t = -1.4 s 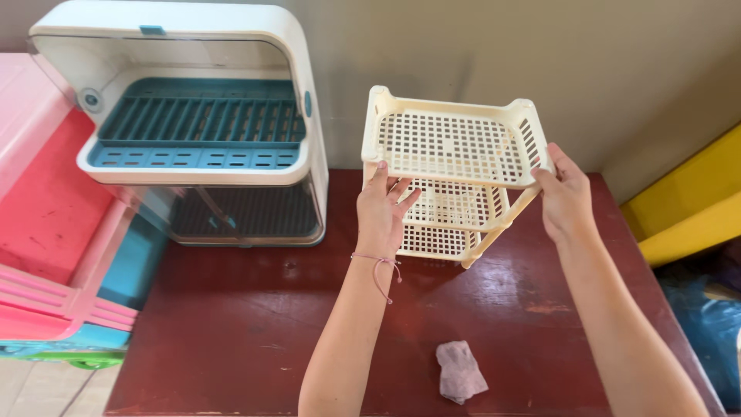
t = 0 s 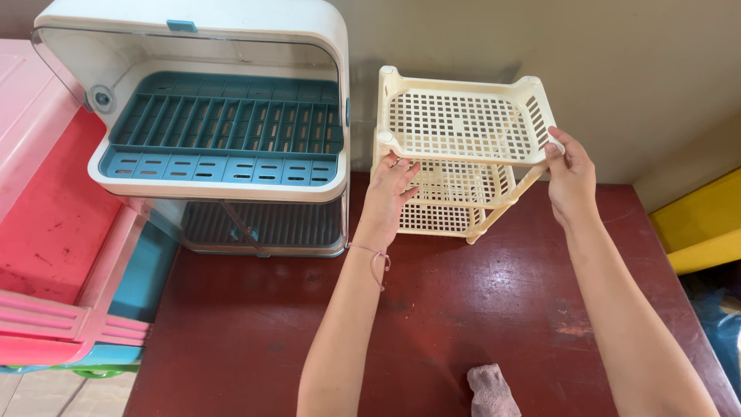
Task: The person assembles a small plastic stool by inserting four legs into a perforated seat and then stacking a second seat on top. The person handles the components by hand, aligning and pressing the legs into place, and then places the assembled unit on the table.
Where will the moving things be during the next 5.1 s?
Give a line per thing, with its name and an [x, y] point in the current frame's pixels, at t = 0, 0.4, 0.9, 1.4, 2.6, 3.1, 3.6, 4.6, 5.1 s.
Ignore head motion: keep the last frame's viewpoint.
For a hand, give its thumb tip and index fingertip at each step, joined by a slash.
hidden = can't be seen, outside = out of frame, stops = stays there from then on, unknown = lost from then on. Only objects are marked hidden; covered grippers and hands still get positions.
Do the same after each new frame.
cream three-tier plastic rack with grid holes: [456, 153] [456, 151] [453, 154] [449, 155] [418, 157] stops
left hand: [401, 161]/[401, 150] [397, 177]/[373, 144] [397, 179]/[371, 150] [405, 184]/[363, 144] [573, 240]/[554, 180] outside outside outside outside
right hand: [550, 143]/[548, 130] [534, 165]/[555, 135] [536, 169]/[554, 139] [528, 175]/[570, 136] [580, 251]/[648, 205] outside outside outside outside

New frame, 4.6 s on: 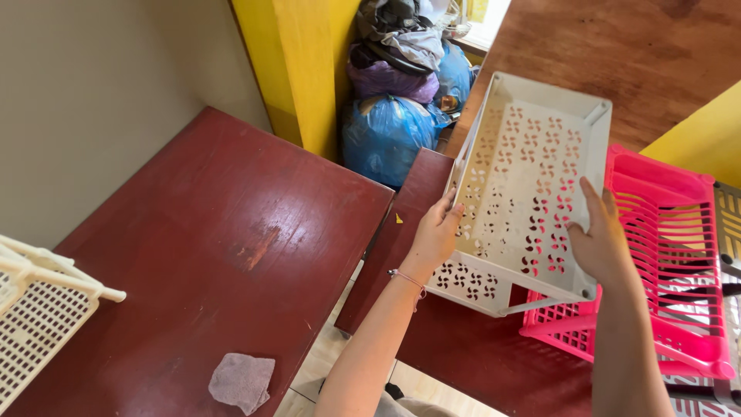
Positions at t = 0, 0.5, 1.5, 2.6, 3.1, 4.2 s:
white two-tier rack with pinwheel perforations: [519, 197] [424, 198] [129, 260] [58, 260] [36, 268] [84, 245]
left hand: [463, 205]/[459, 188] [382, 215]/[379, 192] [169, 289]/[151, 279] [151, 305]/[141, 291] [153, 312]/[141, 286] [210, 314]/[245, 314]
right hand: [569, 224]/[585, 178] [497, 201]/[497, 152] [257, 193]/[222, 162] [180, 289]/[164, 277] [199, 308]/[187, 310] [204, 305]/[176, 305]

